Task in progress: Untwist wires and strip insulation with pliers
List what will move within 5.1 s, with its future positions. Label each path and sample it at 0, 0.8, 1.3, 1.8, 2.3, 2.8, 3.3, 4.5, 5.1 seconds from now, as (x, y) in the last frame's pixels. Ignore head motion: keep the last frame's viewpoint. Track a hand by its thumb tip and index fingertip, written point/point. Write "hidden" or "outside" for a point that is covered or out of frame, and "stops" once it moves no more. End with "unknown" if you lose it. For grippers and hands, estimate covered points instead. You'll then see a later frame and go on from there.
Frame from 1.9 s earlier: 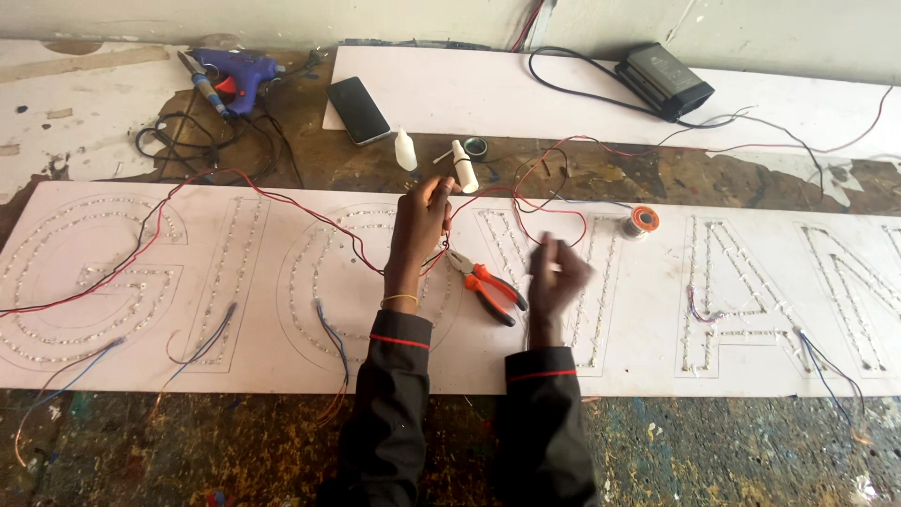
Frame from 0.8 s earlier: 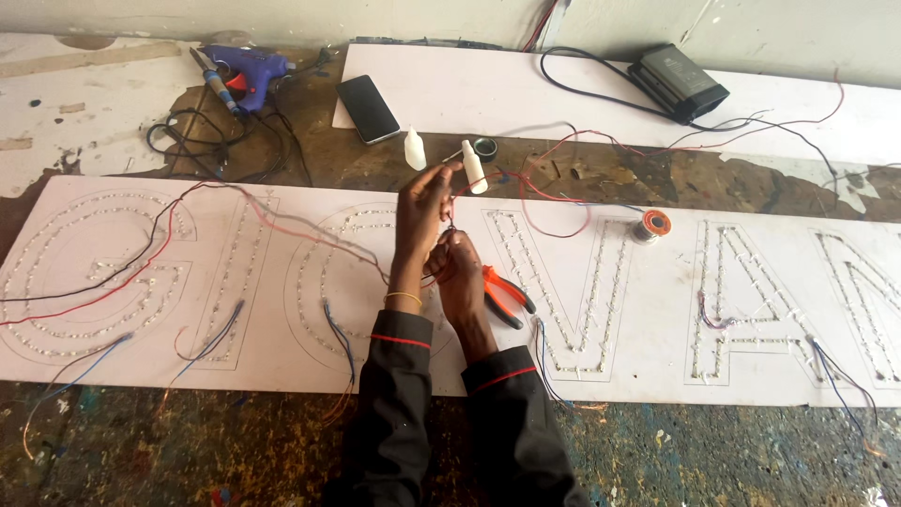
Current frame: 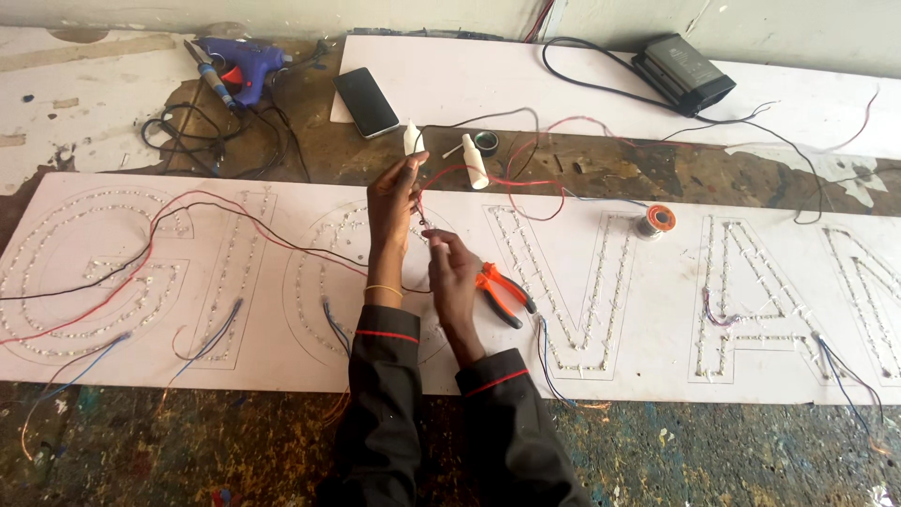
twisted red and black wires: (424, 223) (412, 233) (418, 232) (433, 228) (435, 236) (443, 231) (437, 227) (420, 243) (432, 236)
left hand: (415, 159)/(424, 150) (402, 162)/(412, 155) (422, 158)/(432, 150) (442, 169)/(446, 151) (436, 251)/(437, 241) (436, 226)/(450, 229) (442, 206)/(447, 215) (387, 225)/(387, 213) (421, 204)/(401, 201)
right hand: (437, 239)/(426, 234) (418, 263)/(415, 251) (420, 253)/(407, 246) (427, 242)/(424, 243) (420, 242)/(422, 246) (426, 239)/(428, 241) (400, 273)/(419, 240) (423, 240)/(444, 224) (437, 237)/(460, 223)

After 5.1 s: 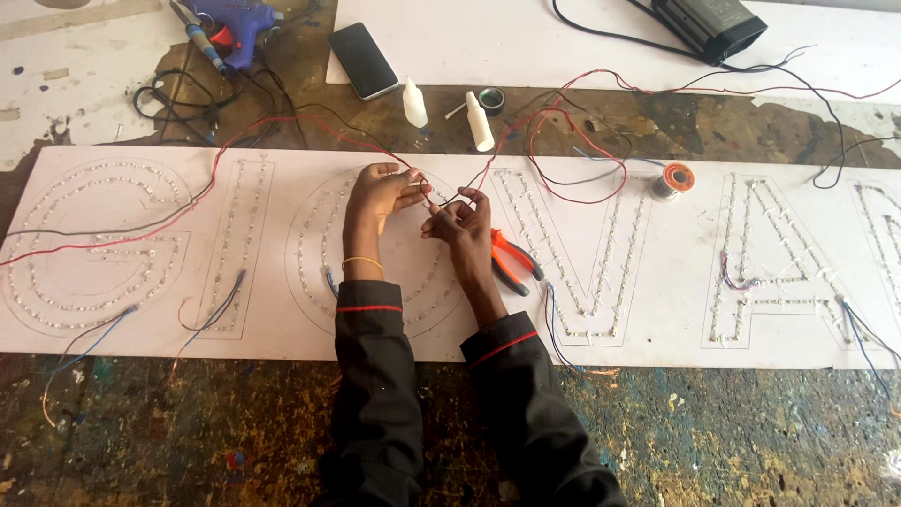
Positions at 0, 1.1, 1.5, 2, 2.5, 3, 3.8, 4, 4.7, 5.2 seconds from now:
twisted red and black wires: (431, 203) (418, 207) (424, 209) (425, 220) (435, 225) (431, 216) (428, 214) (438, 213) (447, 215) (431, 216)
left hand: (418, 169)/(398, 166) (401, 176)/(390, 164) (410, 200)/(415, 210) (421, 192)/(415, 222) (433, 238)/(419, 236) (435, 173)/(424, 212) (416, 220)/(395, 167) (430, 229)/(422, 172) (448, 207)/(457, 191) (426, 162)/(418, 129)
right hand: (434, 203)/(459, 188) (424, 210)/(449, 199) (433, 210)/(450, 208) (445, 194)/(444, 189) (474, 196)/(455, 185) (448, 208)/(453, 205) (434, 204)/(418, 246) (436, 203)/(421, 249) (417, 239)/(427, 270) (470, 212)/(466, 209)

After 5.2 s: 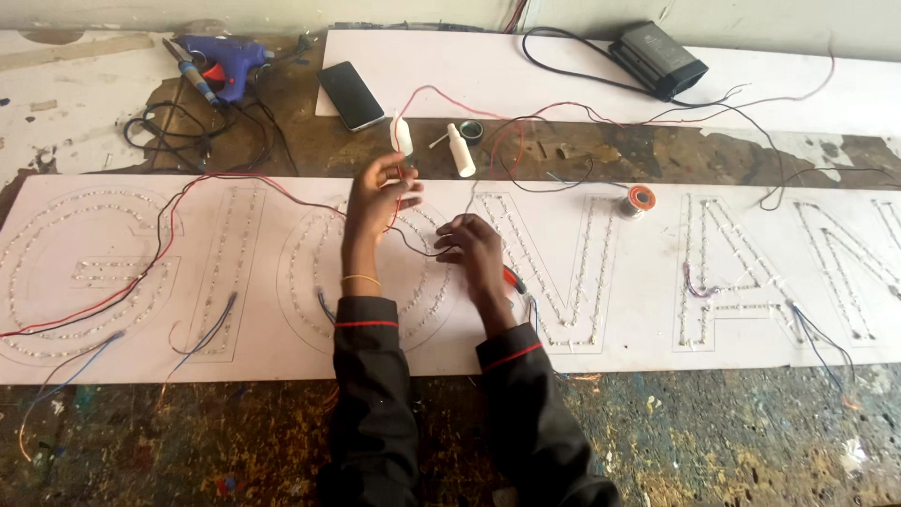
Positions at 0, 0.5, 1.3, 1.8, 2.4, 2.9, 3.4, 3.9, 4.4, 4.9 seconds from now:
twisted red and black wires: (415, 232) (437, 240) (404, 156) (455, 218) (452, 211) (460, 223) (433, 208) (443, 194) (455, 208) (476, 206)
left hand: (409, 183)/(400, 153) (419, 198)/(419, 192) (370, 174)/(389, 153) (454, 157)/(460, 131) (444, 230)/(437, 230) (439, 256)/(451, 248) (390, 228)/(412, 227) (421, 199)/(426, 192) (434, 204)/(445, 206) (469, 201)/(469, 212)
right hand: (451, 228)/(448, 225) (472, 226)/(473, 222) (518, 223)/(547, 185) (461, 238)/(470, 250) (489, 210)/(488, 221) (541, 191)/(533, 180) (535, 196)/(531, 197) (542, 193)/(534, 191) (546, 195)/(541, 185) (533, 197)/(533, 185)

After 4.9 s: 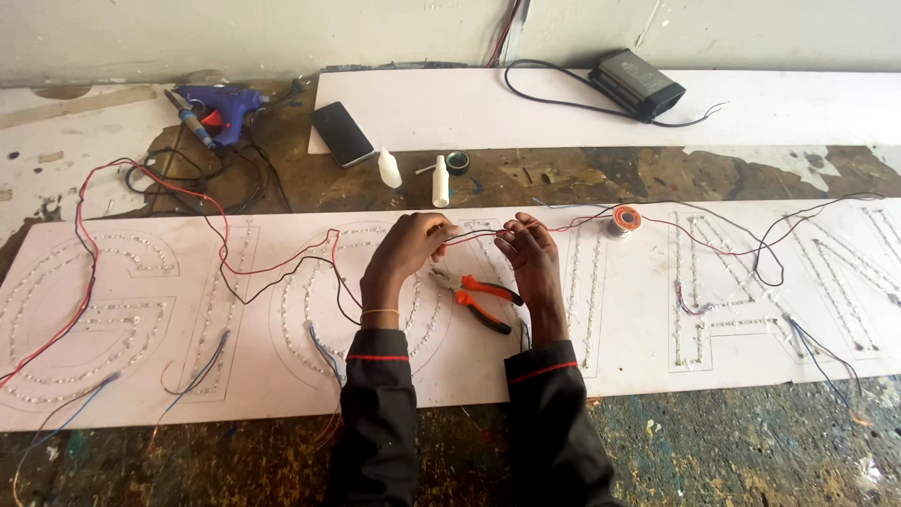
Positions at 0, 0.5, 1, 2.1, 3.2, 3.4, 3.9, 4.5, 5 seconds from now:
twisted red and black wires: (462, 237) (471, 227) (473, 241) (477, 231) (466, 230) (470, 228) (473, 227) (454, 218) (461, 220)
left hand: (454, 232)/(455, 243) (451, 232)/(468, 227) (462, 239)/(474, 237) (468, 233)/(475, 231) (441, 214)/(453, 207) (454, 223)/(463, 218) (458, 229)/(471, 221) (389, 193)/(380, 194) (419, 218)/(407, 172)
right hand: (518, 225)/(518, 213) (490, 232)/(486, 237) (490, 228)/(485, 244) (499, 229)/(504, 226) (527, 223)/(522, 228) (525, 222)/(520, 224) (513, 229)/(513, 226) (556, 226)/(555, 214) (544, 217)/(531, 210)

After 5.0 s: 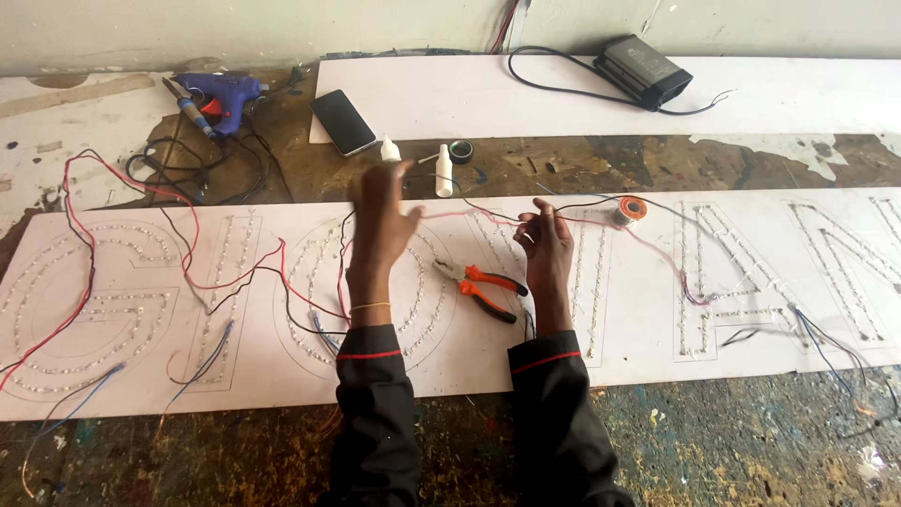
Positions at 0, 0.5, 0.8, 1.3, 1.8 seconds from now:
twisted red and black wires: (465, 210) (487, 236) (483, 244) (478, 252) (479, 240)
left hand: (422, 208)/(411, 161) (484, 232)/(481, 234) (463, 252)/(463, 247) (458, 242)/(455, 250) (460, 250)/(454, 235)
right hand: (548, 207)/(536, 200) (568, 207)/(540, 203) (587, 209)/(570, 206) (568, 222)/(573, 214) (561, 225)/(570, 224)

